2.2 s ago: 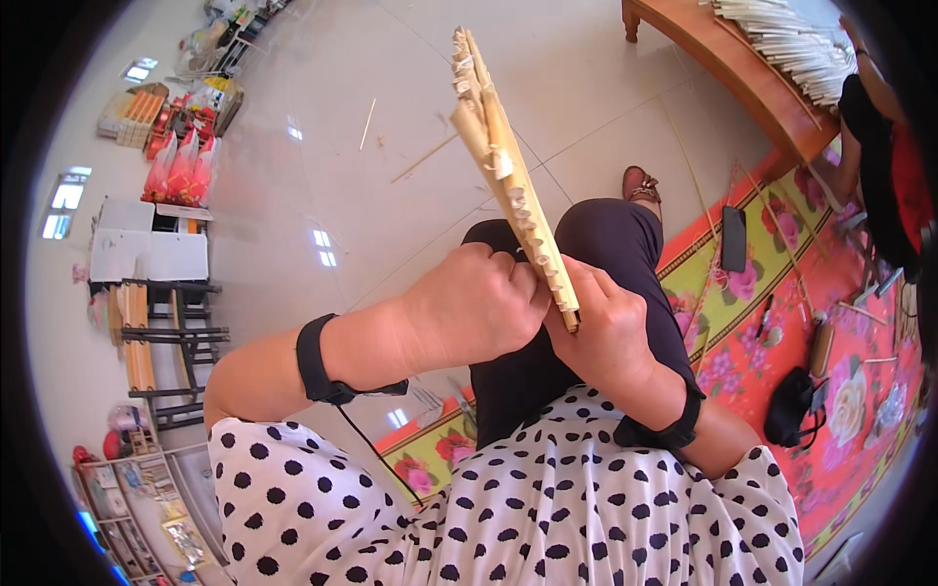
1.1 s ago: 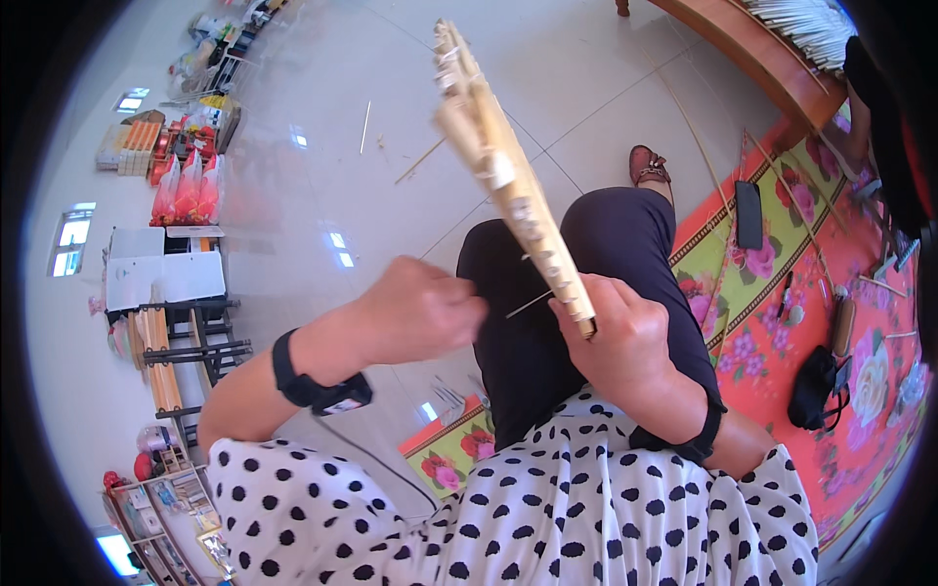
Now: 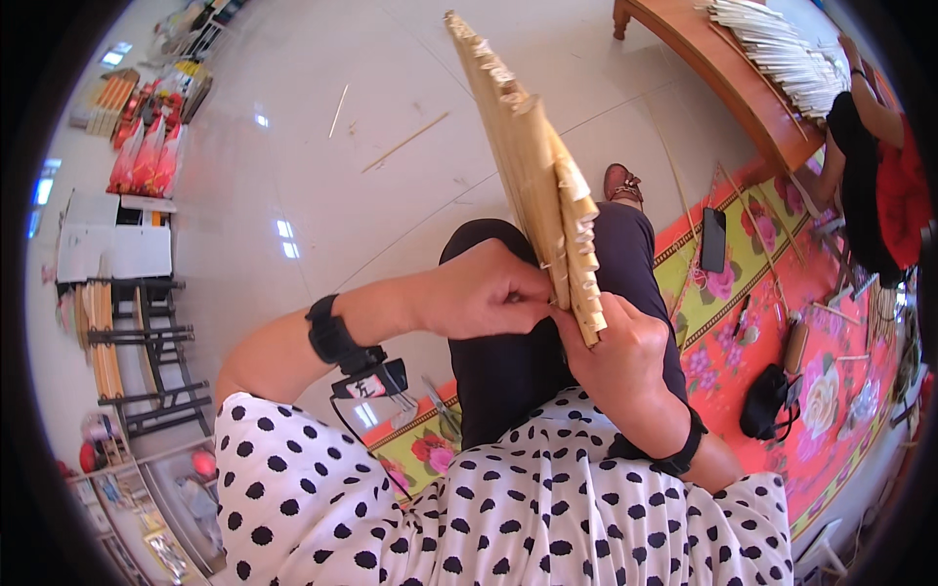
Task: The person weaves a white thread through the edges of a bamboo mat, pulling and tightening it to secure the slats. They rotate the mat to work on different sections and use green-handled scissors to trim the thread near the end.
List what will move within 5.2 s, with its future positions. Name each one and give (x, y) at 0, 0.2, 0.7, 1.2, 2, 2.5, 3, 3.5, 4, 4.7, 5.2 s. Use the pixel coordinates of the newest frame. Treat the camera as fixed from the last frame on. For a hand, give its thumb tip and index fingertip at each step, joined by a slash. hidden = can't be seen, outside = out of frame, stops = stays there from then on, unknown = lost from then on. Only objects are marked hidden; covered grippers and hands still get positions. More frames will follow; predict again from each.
bamboo slat mat: (539, 188) (532, 183) (500, 180) (477, 186) (433, 198) (445, 192) (459, 186) (474, 182) (483, 178) (515, 184) (535, 192)
long metal needle: (545, 302) (534, 309) hidden hidden hidden hidden hidden hidden hidden (527, 311) hidden
white thread: hidden hidden hidden hidden (563, 287) (568, 272) (572, 258) (575, 244) stops
left hand: (541, 318)/(509, 316) (511, 324)/(486, 320) (525, 316)/(519, 318) (463, 311)/(478, 281) (416, 323)/(440, 276) (400, 327)/(417, 285) (421, 325)/(439, 285) (486, 332)/(514, 284) (495, 322)/(532, 284) (521, 300)/(511, 297) (530, 317)/(518, 312)
right hand: (562, 311)/(580, 312) (555, 315)/(578, 316) (557, 325)/(578, 327) (548, 341)/(570, 337) (577, 283)/(578, 270) (564, 310)/(569, 296) (570, 300)/(575, 282) (620, 313)/(636, 303) (551, 334)/(568, 332) (561, 328)/(575, 308) (571, 335)/(571, 306)

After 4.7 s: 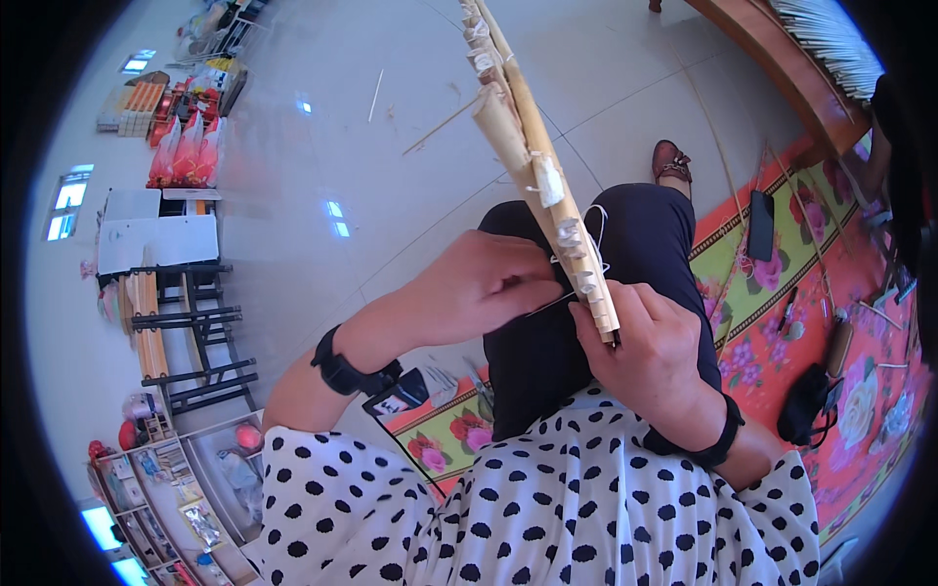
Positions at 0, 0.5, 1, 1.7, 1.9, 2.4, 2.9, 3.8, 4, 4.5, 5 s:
bamboo slat mat: (539, 168) (554, 177) (556, 174) (606, 168) (598, 155) (572, 160) (577, 170) (530, 161) (528, 158) (555, 179) (555, 179)
long metal needle: (550, 303) hidden hidden hidden hidden hidden hidden hidden hidden (541, 314) (527, 349)
white thread: (602, 229) (602, 229) (602, 229) (602, 229) (602, 229) (602, 229) (602, 229) (602, 229) (597, 232) (582, 293) (568, 318)
small grey cloth: hidden hidden hidden (454, 379) (447, 368) (438, 325) (556, 308) (535, 348) (518, 353) (499, 352) (459, 371)
left hand: (547, 290)/(538, 286) (558, 308)/(546, 302) (553, 307)/(531, 293) (463, 403)/(460, 396) (468, 386)/(465, 380) (413, 322)/(416, 323) (549, 278)/(554, 263) (541, 318)/(573, 296) (515, 331)/(522, 321) (483, 357)/(470, 353) (442, 367)/(434, 363)
right hand: (591, 319)/(603, 300) (601, 327)/(599, 297) (601, 294)/(619, 290) (685, 261)/(712, 252) (691, 262)/(717, 252) (629, 287)/(648, 276) (616, 293)/(633, 299) (595, 318)/(609, 323) (590, 318)/(595, 301) (625, 377)/(633, 379) (583, 344)/(552, 335)

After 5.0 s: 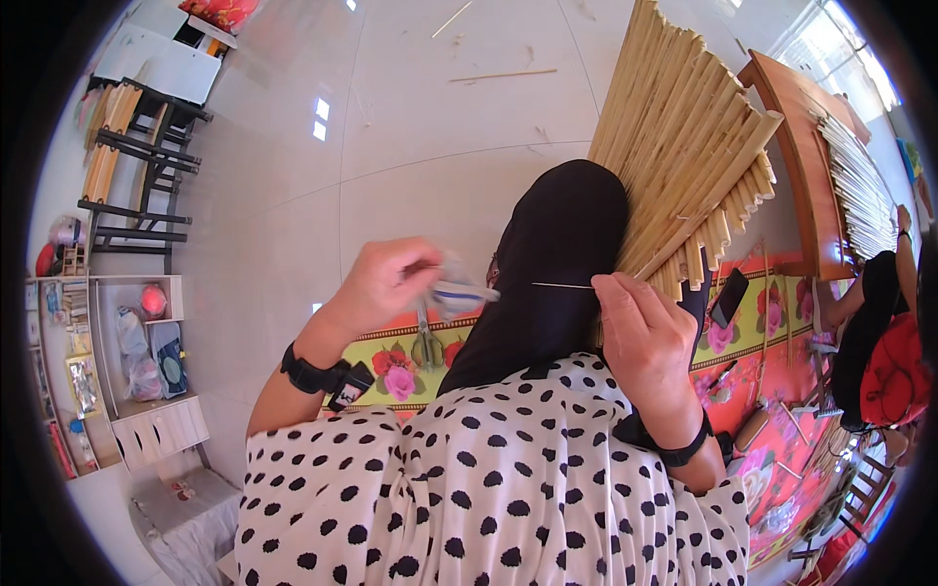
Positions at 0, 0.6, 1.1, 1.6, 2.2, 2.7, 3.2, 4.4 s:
bamboo slat mat: (677, 158) (677, 158) (677, 158) (677, 158) (658, 140) (650, 133) (629, 128) (722, 182)
long metal needle: (566, 286) (517, 353) (404, 228) hidden hidden hidden hidden hidden
white thread: (630, 266) (625, 281) (529, 249) hidden hidden hidden hidden (677, 253)
left hand: (439, 280)/(432, 272) (577, 333)/(599, 305) (411, 225)/(422, 226) (536, 249)/(556, 191) (505, 251)/(507, 195) (493, 224)/(501, 199) (432, 185)/(503, 176) (679, 230)/(652, 263)
right hand: (614, 302)/(603, 279) (554, 362)/(555, 332) (682, 300)/(697, 275) (648, 308)/(668, 270) (637, 320)/(655, 275) (623, 345)/(624, 296) (591, 372)/(582, 346) (672, 283)/(696, 262)

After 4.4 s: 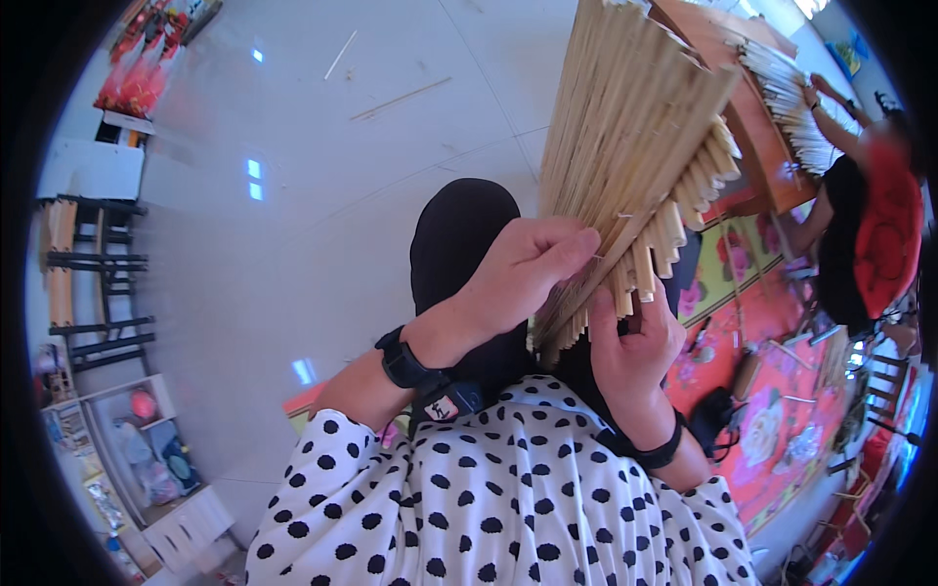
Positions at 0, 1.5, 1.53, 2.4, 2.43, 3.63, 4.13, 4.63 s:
bamboo slat mat: (623, 168) (622, 163) (621, 164) (619, 179) (619, 180) (640, 184) (644, 183) (657, 163)
white thread: (595, 256) (562, 242) (553, 247) (482, 287) (471, 291) (510, 255) (505, 248) (467, 269)
left hand: (584, 237)/(565, 279) (505, 253)/(510, 231) (492, 257)/(496, 238) (415, 326)/(423, 321) (397, 323)/(414, 318) (442, 311)/(442, 301) (447, 268)/(443, 269) (599, 283)/(593, 270)
right hand: (595, 291)/(618, 261) (617, 262)/(637, 258) (617, 262)/(636, 258) (625, 276)/(643, 267) (625, 276)/(643, 266) (638, 277)/(655, 273) (658, 285)/(677, 276) (653, 289)/(672, 283)

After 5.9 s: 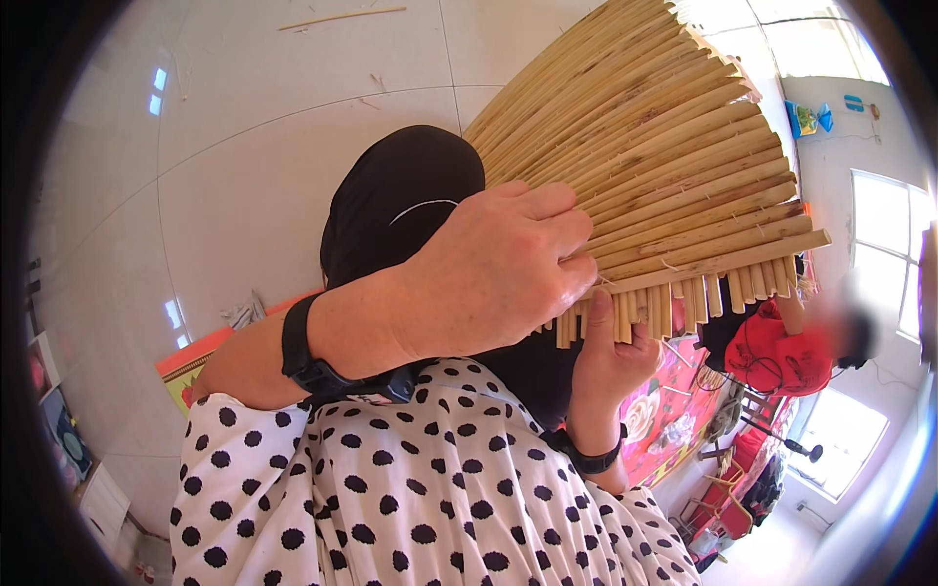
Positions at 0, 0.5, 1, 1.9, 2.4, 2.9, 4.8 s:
bamboo slat mat: (648, 173) (647, 173) (584, 144) (401, 71) (413, 67) (436, 65) (515, 163)
white thread: (422, 204) (423, 201) (525, 242) hidden hidden hidden hidden
left hand: (556, 285)/(571, 265) (552, 285)/(569, 264) (476, 234)/(503, 227) (285, 227)/(287, 171) (279, 214)/(286, 162) (287, 205)/(314, 167) unknown
right hand: (592, 291)/(611, 282) (590, 290)/(604, 287) (528, 265)/(558, 236) (438, 305)/(495, 197) (437, 308)/(497, 190) (431, 305)/(485, 200) (427, 322)/(491, 223)

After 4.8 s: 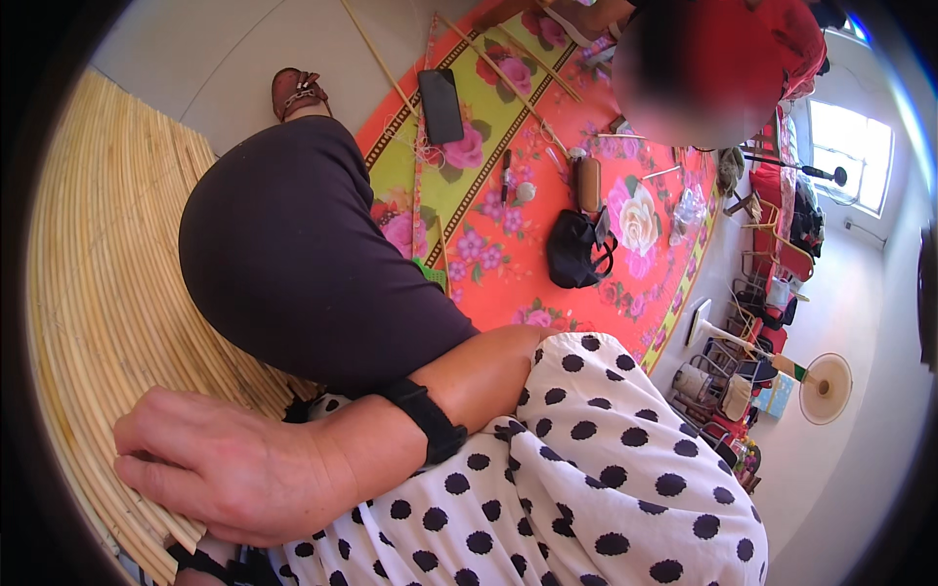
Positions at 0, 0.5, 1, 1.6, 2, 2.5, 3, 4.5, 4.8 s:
bamboo slat mat: (125, 308) (122, 309) hidden (121, 148) (140, 98) (143, 73) (143, 77) (57, 344) (58, 350)
white thread: hidden hidden hidden (136, 411) (146, 416) (125, 451) (121, 448) hidden hidden
right hand: (212, 522)/(137, 473) (207, 519)/(136, 474) (226, 488)/(133, 453) (270, 368)/(230, 290) (293, 351)/(274, 230) (298, 346)/(297, 195) (300, 343)/(291, 207) (238, 440)/(149, 408) (232, 471)/(137, 422)

